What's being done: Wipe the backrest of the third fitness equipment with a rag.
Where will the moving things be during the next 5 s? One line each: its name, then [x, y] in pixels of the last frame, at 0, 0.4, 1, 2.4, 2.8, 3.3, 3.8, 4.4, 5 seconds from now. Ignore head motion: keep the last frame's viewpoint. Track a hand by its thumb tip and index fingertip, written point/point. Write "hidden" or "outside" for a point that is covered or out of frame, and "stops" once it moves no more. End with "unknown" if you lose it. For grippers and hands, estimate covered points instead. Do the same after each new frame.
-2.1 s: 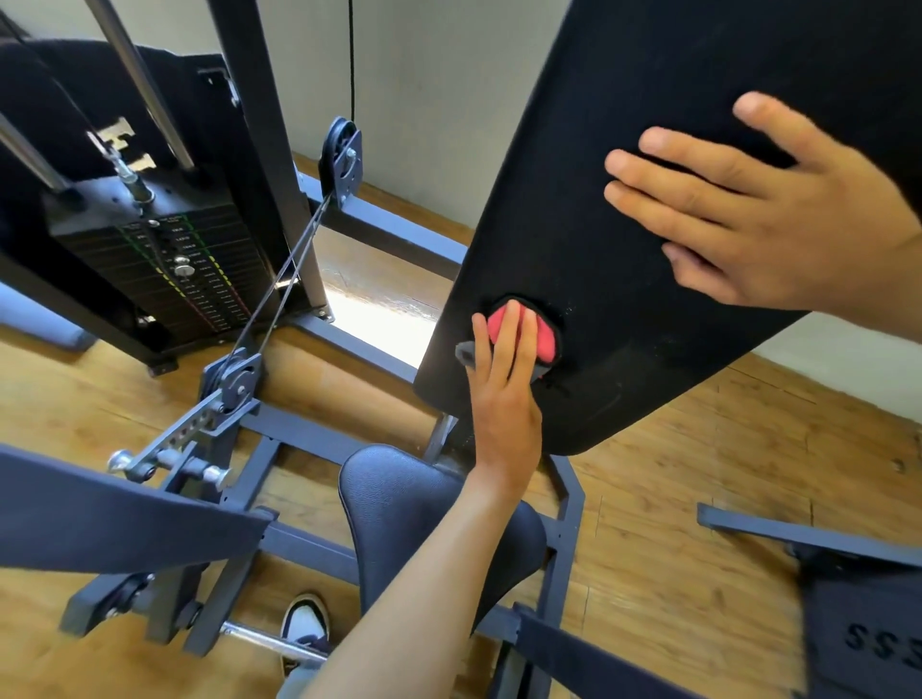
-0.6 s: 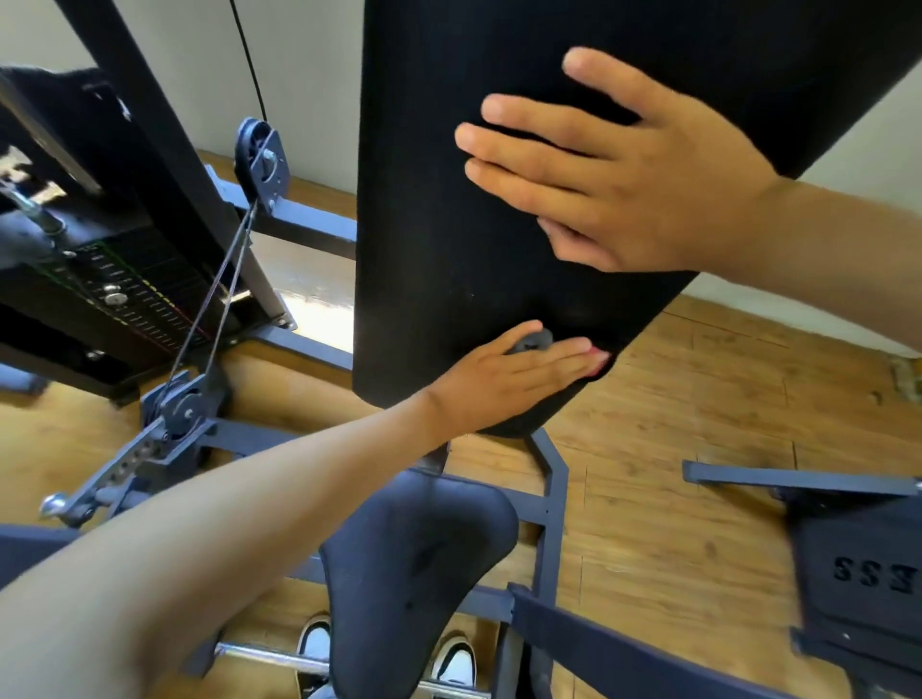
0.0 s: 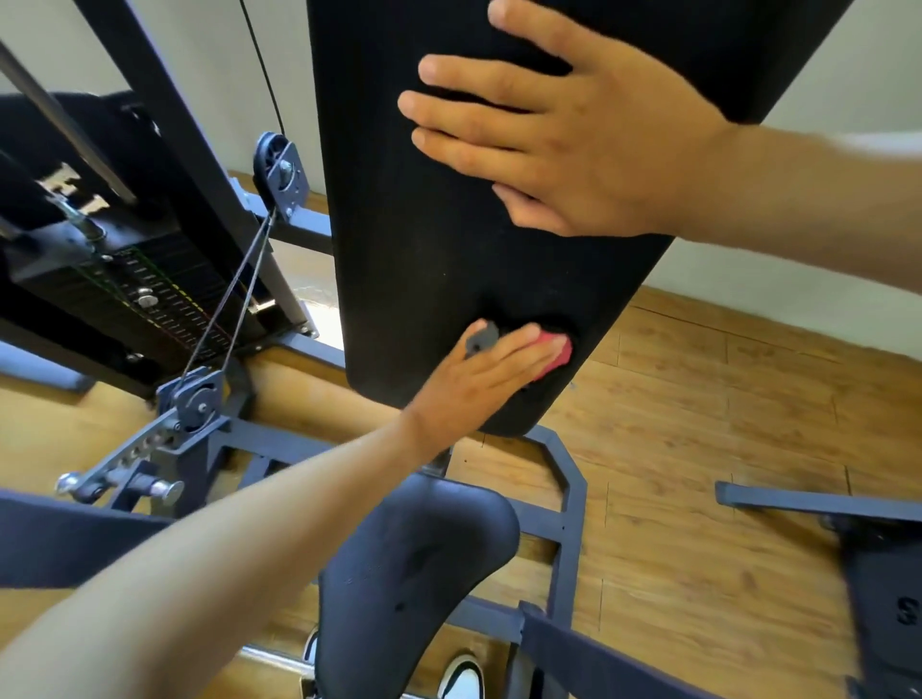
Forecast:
pink and gray rag: [530, 347] [583, 321] [525, 344] [470, 428] [446, 396] [450, 388] [480, 406] [500, 416] [518, 426]
left hand: [494, 366]/[555, 356] [545, 339]/[609, 322] [492, 351]/[541, 332] [489, 433]/[445, 399] [474, 409]/[425, 384] [479, 417]/[422, 383] [507, 428]/[454, 398] unknown
right hand: [499, 179]/[424, 107] [499, 238]/[432, 174] [498, 234]/[433, 171] [483, 297]/[433, 252] [481, 302]/[435, 255] [480, 304]/[437, 257] [481, 302]/[438, 255] [480, 307]/[435, 264] [482, 299]/[438, 254]

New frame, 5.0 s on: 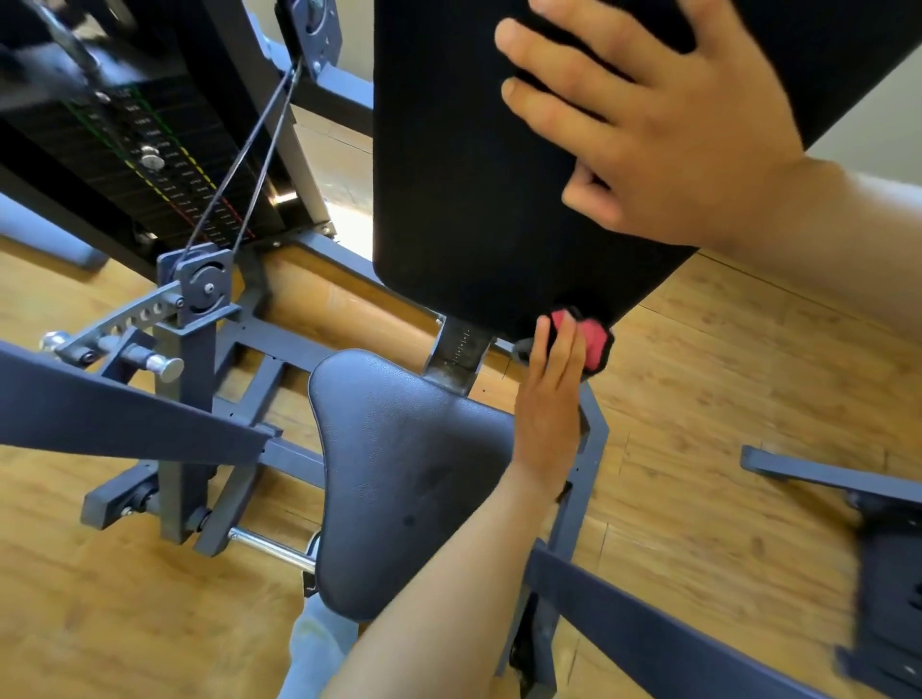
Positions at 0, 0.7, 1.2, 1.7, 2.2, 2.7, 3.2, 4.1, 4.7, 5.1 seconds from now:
pink and gray rag: [572, 343] [506, 344] [509, 353] [507, 236] [388, 255] [421, 231] [390, 218] [395, 306] [447, 313] [488, 312]
left hand: [550, 387]/[566, 320] [492, 398]/[505, 320] [495, 404]/[502, 334] [501, 291]/[481, 209] [404, 304]/[348, 242] [447, 285]/[409, 200] [420, 246]/[380, 197] [418, 340]/[374, 277] [464, 341]/[422, 281] [499, 359]/[481, 292]
right hand: [582, 134]/[529, 54] [578, 133]/[530, 51] [578, 128]/[531, 45] [578, 132]/[530, 45] [577, 132]/[533, 46] [570, 140]/[528, 50] [566, 139]/[523, 50] [567, 142]/[527, 50] [579, 157]/[516, 62] [671, 41]/outside

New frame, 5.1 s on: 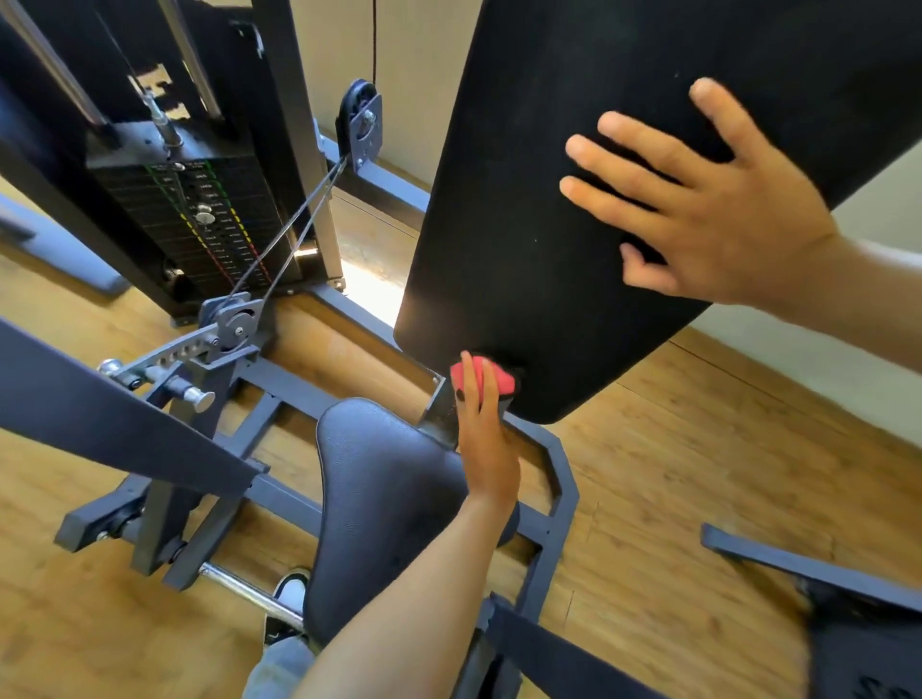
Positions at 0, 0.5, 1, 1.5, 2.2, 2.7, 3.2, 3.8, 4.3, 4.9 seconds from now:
pink and gray rag: [486, 380] [554, 374] [570, 353] [571, 333] [531, 365] [488, 291] [514, 323] [511, 250] outside outside
left hand: [491, 419]/[481, 364] [554, 415]/[560, 343] [582, 401]/[564, 323] [584, 376]/[565, 304] [560, 382]/[507, 335] [529, 316]/[471, 267] [545, 353]/[499, 288] [516, 288]/[501, 208] outside unknown
right hand: [623, 235]/[580, 161] [621, 231]/[578, 159] [632, 223]/[581, 163] [636, 218]/[587, 156] [663, 179]/[604, 103] [657, 174]/[602, 96] [659, 172]/[606, 92] [660, 171]/[612, 86] outside unknown

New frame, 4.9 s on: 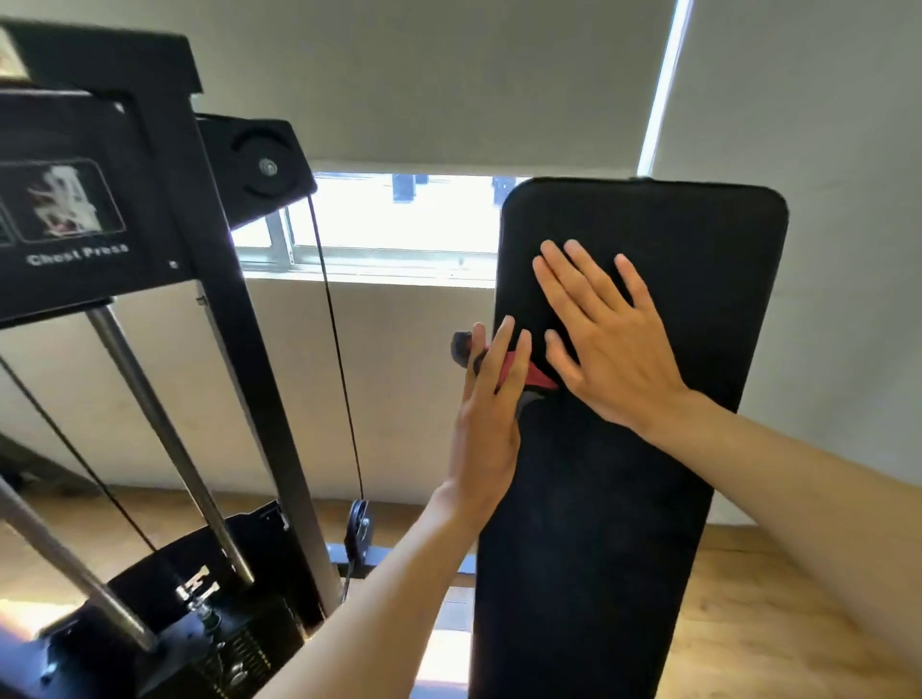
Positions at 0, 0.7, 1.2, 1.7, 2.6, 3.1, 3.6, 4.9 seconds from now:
pink and gray rag: [504, 368] [482, 235] [466, 207] [476, 199] [476, 210] [483, 240] [476, 285] [465, 437]
left hand: [517, 390]/[518, 331] [485, 255]/[495, 196] [477, 235]/[491, 184] [493, 210]/[449, 155] [489, 232]/[492, 185] [497, 273]/[484, 219] [499, 307]/[489, 263] [484, 461]/[476, 419]
right hand: [553, 322]/[550, 252] [536, 246]/[543, 175] [537, 252]/[541, 178] [538, 253]/[542, 177] [538, 251]/[542, 177] [537, 251]/[537, 176] [516, 274]/[540, 207] [515, 326]/[536, 271]

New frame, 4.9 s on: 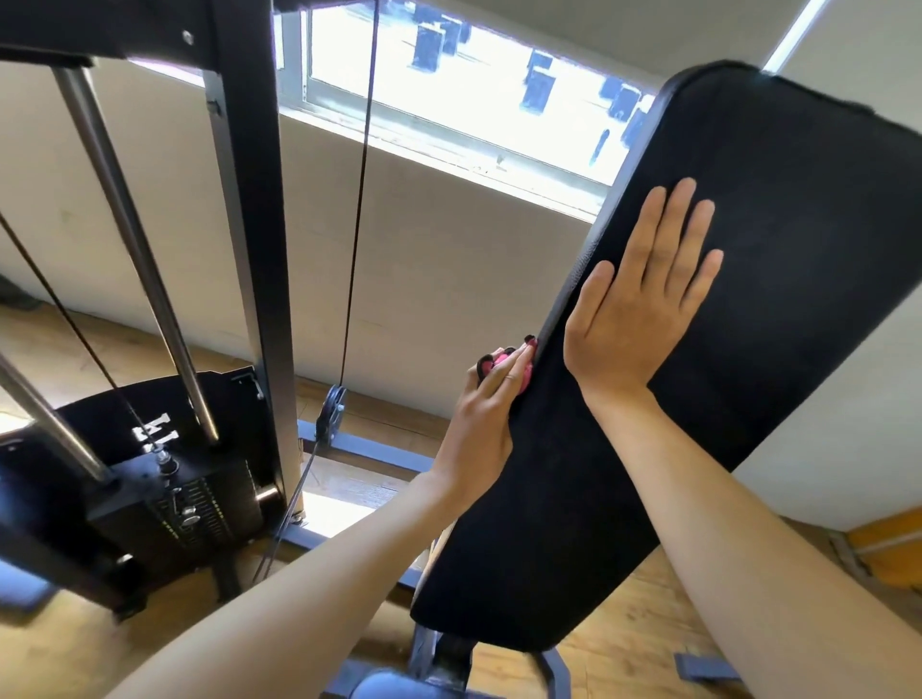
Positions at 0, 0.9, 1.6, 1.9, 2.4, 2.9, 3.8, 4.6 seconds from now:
pink and gray rag: [507, 365] [474, 440] [468, 447] [466, 450] [459, 470] [450, 492] [428, 542] [407, 592]
left hand: [525, 395]/[523, 348] [473, 477]/[487, 423] [473, 483]/[480, 433] [473, 485]/[482, 434] [461, 504]/[471, 455] [465, 523]/[461, 480] [426, 574]/[433, 528] [404, 626]/[412, 576]
right hand: [620, 259]/[677, 198] [621, 262]/[680, 204] [621, 266]/[675, 206] [588, 311]/[638, 256] [516, 448]/[549, 408] [492, 482]/[521, 448] [482, 493]/[506, 468] [482, 491]/[509, 460]

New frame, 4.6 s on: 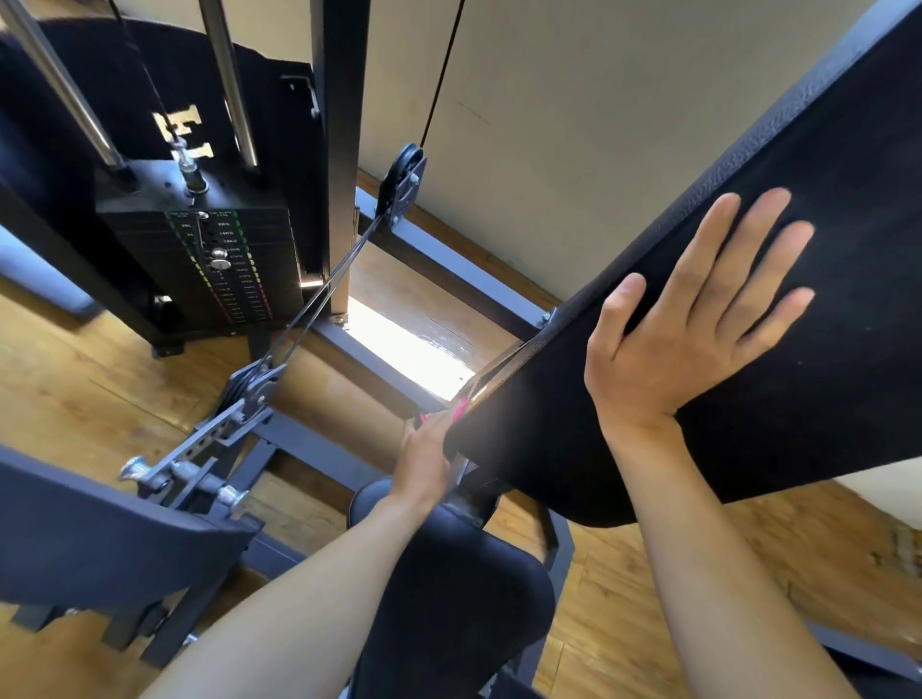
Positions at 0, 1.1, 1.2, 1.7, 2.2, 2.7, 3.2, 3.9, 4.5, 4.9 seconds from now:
pink and gray rag: [451, 412] [549, 294] [581, 264] outside hidden hidden hidden hidden hidden hidden
left hand: [439, 447]/[461, 396] [583, 314]/[598, 273] [608, 278]/[631, 229] outside unknown
right hand: [651, 275]/[747, 216] [664, 304]/[750, 213] [674, 303]/[762, 207] [732, 280]/[821, 168] [799, 246]/outside [787, 262]/[907, 89] [779, 279]/[915, 89] [789, 281]/outside [777, 278]/[912, 88] [761, 272]/[906, 88]

